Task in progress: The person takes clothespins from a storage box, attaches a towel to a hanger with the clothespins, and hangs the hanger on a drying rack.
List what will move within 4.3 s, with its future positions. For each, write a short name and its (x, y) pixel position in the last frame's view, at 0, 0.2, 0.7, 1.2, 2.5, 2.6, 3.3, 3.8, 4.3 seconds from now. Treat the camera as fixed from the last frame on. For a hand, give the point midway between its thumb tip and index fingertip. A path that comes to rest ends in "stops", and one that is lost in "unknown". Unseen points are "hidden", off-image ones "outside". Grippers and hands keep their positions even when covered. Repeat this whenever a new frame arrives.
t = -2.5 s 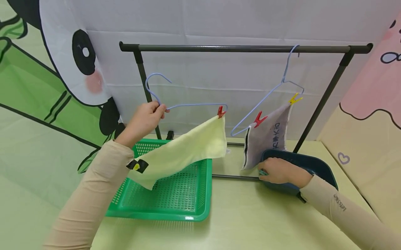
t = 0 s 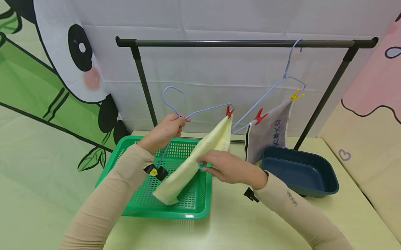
pale yellow towel: (191, 165) (189, 165) (192, 160) (197, 153) (201, 152) stops
teal clothespin: (202, 165) (197, 168) (191, 171) (183, 175) (171, 182) stops
right hand: (195, 167) (192, 169) (186, 172) (179, 176) (167, 182) stops

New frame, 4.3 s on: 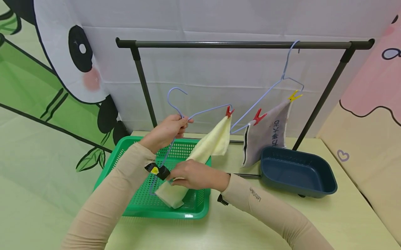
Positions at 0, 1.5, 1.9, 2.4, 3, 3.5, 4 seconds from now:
light blue wire hanger: (190, 118) (186, 117) (183, 122) (183, 126) (183, 131) (181, 129) (185, 116)
pale yellow towel: (200, 153) (180, 164) (179, 165) (179, 167) (179, 169) (177, 168) (181, 159)
teal clothespin: (170, 182) hidden (148, 166) (145, 169) (143, 173) (139, 172) (140, 162)
left hand: (184, 121) (177, 122) (172, 125) (172, 130) (171, 135) (167, 137) (169, 127)
right hand: (165, 183) (183, 161) (189, 141) (190, 127) (191, 132) (194, 129) (201, 118)

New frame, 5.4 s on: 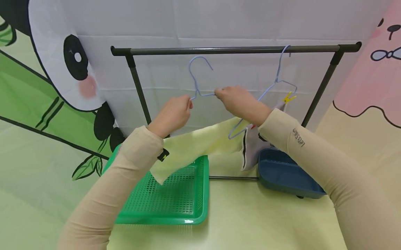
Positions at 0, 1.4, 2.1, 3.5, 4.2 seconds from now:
light blue wire hanger: (202, 95) (217, 74) (220, 81) stops
pale yellow towel: (197, 144) (211, 129) (213, 136) (211, 138) (208, 135)
left hand: (186, 106) (196, 86) (199, 91) (197, 96) (186, 101)
right hand: (214, 99) (226, 80) (228, 87) (226, 91) (231, 90)

